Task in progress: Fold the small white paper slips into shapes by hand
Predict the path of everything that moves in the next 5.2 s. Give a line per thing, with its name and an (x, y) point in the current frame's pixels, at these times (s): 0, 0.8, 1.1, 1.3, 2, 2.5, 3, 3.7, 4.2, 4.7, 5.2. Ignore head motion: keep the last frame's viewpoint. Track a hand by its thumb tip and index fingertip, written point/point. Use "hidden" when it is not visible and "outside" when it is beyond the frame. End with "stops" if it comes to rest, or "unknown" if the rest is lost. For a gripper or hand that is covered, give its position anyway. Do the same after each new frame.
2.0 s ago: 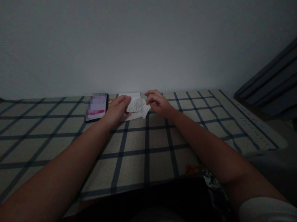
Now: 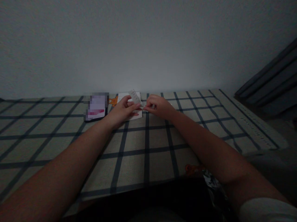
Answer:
small white printed paper slip: (137, 101) (141, 98) (142, 100) (143, 100) (144, 102) (134, 93) (137, 97) (138, 97) (139, 98) (136, 96) (135, 94)
left hand: (142, 105)/(138, 100) (134, 102)/(133, 99) (135, 102)/(135, 101) (136, 103)/(135, 101) (142, 115)/(141, 103) (136, 99)/(132, 103) (142, 105)/(138, 106) (141, 104)/(137, 105) (141, 106)/(137, 106) (139, 103)/(136, 107) (136, 101)/(133, 105)
right hand: (144, 109)/(149, 110) (148, 98)/(152, 101) (148, 99)/(148, 98) (150, 100)/(149, 97) (151, 101)/(153, 100) (150, 100)/(147, 99) (142, 105)/(145, 106) (142, 104)/(145, 104) (140, 107)/(143, 108) (144, 103)/(146, 105) (144, 104)/(147, 105)

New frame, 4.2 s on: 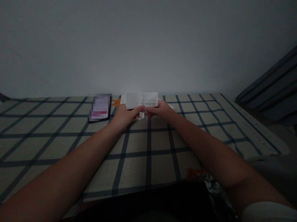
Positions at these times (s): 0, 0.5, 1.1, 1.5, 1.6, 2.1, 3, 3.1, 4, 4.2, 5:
small white printed paper slip: (142, 101) (139, 98) (139, 97) (142, 97) (142, 97) (144, 103) (140, 111) (139, 110) (140, 113) (141, 115) (142, 116)
left hand: (145, 108)/(140, 108) (142, 105)/(139, 109) (139, 103)/(137, 107) (141, 102)/(136, 106) (140, 101)/(136, 105) (141, 104)/(136, 108) (139, 104)/(138, 105) (139, 104)/(138, 104) (141, 108)/(140, 110) (142, 110)/(142, 110) (144, 108)/(146, 111)
right hand: (143, 109)/(146, 110) (147, 106)/(149, 108) (147, 106)/(150, 108) (147, 106)/(148, 106) (147, 107)/(148, 107) (149, 102)/(149, 98) (149, 107)/(145, 101) (148, 109)/(145, 102) (146, 109)/(146, 111) (146, 108)/(147, 111) (148, 111)/(147, 109)

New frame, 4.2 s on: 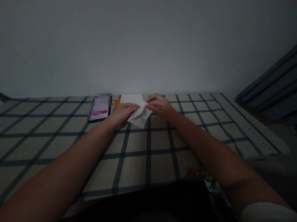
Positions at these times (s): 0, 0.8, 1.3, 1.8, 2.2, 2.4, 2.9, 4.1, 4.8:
small white printed paper slip: (141, 114) (142, 115) (143, 116) (145, 115) (144, 115) (145, 115) (143, 114) (140, 103) (142, 108)
right hand: (146, 107)/(147, 110) (147, 110)/(146, 108) (147, 109)/(148, 110) (147, 108)/(148, 109) (146, 108)/(146, 109) (147, 107)/(147, 108) (146, 108)/(149, 110) (143, 113)/(143, 100) (145, 106)/(152, 111)

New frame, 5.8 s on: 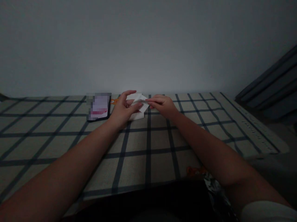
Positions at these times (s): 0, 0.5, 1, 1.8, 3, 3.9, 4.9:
small white printed paper slip: (142, 103) (144, 103) (143, 110) (143, 110) (142, 106) (142, 110) (142, 109)
left hand: (144, 106)/(138, 95) (143, 104)/(139, 103) (145, 106)/(143, 107) (146, 106)/(142, 110) (145, 107)/(142, 109) (145, 112)/(143, 114) (144, 110)/(140, 113)
right hand: (148, 104)/(144, 102) (149, 101)/(149, 99) (147, 106)/(146, 103) (145, 106)/(148, 107) (144, 110)/(148, 114) (144, 111)/(150, 112) (148, 107)/(150, 112)

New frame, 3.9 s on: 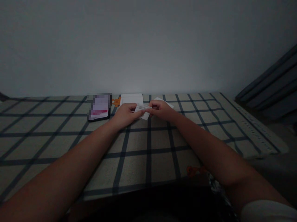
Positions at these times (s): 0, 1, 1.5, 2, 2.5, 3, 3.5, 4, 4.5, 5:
small white printed paper slip: (142, 110) (142, 109) (145, 107) (147, 109) (146, 109) (145, 106) (144, 103) (143, 108) (144, 108) (145, 111)
left hand: (146, 112)/(143, 114) (144, 110)/(141, 113) (144, 109)/(140, 114) (146, 112)/(140, 116) (144, 110)/(138, 116) (141, 109)/(137, 113) (139, 106)/(137, 111) (140, 106)/(137, 108) (142, 109)/(140, 110) (145, 107)/(144, 108)
right hand: (145, 111)/(151, 112) (148, 107)/(150, 112) (148, 109)/(151, 110) (145, 111)/(153, 112) (147, 109)/(152, 113) (148, 106)/(152, 110) (150, 102)/(151, 105) (148, 105)/(150, 108) (148, 106)/(151, 108) (148, 108)/(148, 108)

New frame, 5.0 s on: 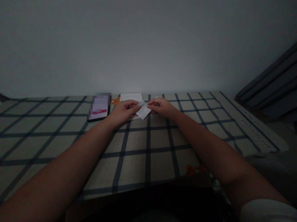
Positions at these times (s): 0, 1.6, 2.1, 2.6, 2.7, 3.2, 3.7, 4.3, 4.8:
small white printed paper slip: (144, 110) (142, 107) (139, 108) (140, 110) (140, 109) (142, 109) (141, 109) (138, 109) (137, 109)
right hand: (147, 107)/(147, 108) (148, 106)/(151, 110) (145, 109)/(143, 108) (146, 107)/(145, 107) (145, 109)/(142, 105) (148, 106)/(145, 106) (146, 107)/(143, 105) (146, 108)/(141, 110) (145, 111)/(142, 111)

